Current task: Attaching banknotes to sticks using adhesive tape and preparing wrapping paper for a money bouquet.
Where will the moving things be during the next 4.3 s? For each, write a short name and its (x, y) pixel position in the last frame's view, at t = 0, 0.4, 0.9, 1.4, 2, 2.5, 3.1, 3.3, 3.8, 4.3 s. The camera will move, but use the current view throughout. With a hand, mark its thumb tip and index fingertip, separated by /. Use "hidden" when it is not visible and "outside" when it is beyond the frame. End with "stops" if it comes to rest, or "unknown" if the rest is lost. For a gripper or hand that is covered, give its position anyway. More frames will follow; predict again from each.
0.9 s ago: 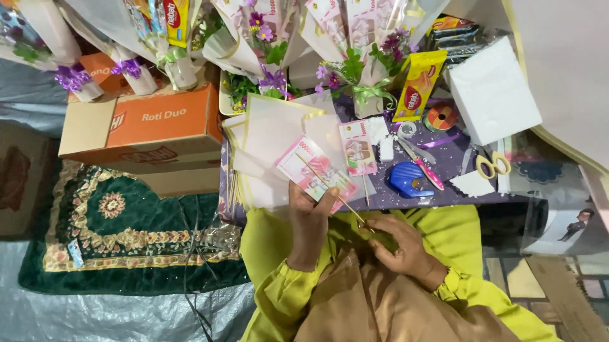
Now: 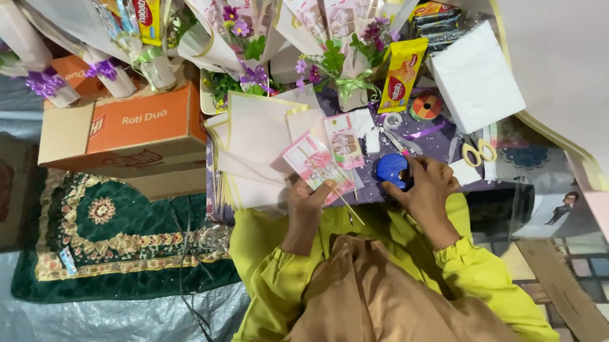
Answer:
pink 100000 rupiah banknote: (318, 167) (318, 160) (319, 162) (317, 159) (346, 167) (343, 171) (344, 172) (344, 173) (337, 172) (357, 170)
thin wooden stick: (336, 192) (334, 184) (337, 191) (388, 226) (354, 199) (347, 188) (348, 189) (349, 190) (345, 191) (361, 189)
left hand: (338, 176)/(328, 176) (331, 165)/(326, 164) (332, 172)/(326, 164) (326, 179)/(322, 161) (361, 194)/(347, 169) (354, 185)/(338, 160) (359, 186)/(336, 156) (357, 185)/(342, 166) (354, 181)/(347, 181) (376, 182)/(368, 176)
right hand: (383, 183)/(406, 158) (385, 184)/(407, 154) (377, 200)/(380, 173) (407, 231)/(405, 218) (342, 174)/(354, 166) (360, 225)/(364, 219) (362, 223)/(363, 221) (365, 223)/(365, 221) (387, 198)/(397, 185) (396, 185)/(403, 174)

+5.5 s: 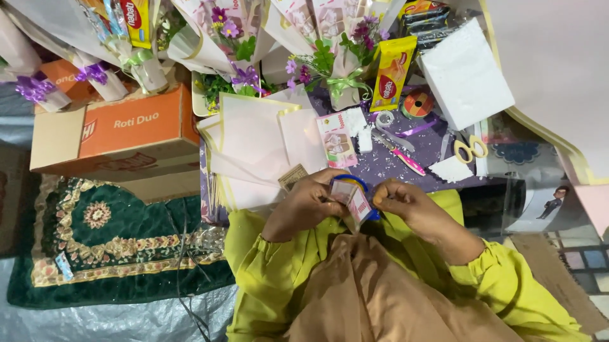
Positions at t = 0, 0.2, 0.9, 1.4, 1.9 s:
pink 100000 rupiah banknote: (351, 200) (353, 203) (343, 187) (357, 180) (363, 189)
thin wooden stick: (345, 205) (347, 207) (346, 197) (356, 197) (360, 204)
blue tape dispenser: (354, 190) (353, 189) (360, 186) (351, 182) (344, 178)
left hand: (350, 215)/(349, 205) (347, 210)/(354, 183) (355, 198)/(353, 196) (369, 192)/(353, 199) (361, 202)/(355, 194)
right hand: (375, 203)/(376, 205) (386, 203)/(386, 206) (384, 201)/(386, 190) (398, 181)/(402, 147) (380, 173)/(360, 133)

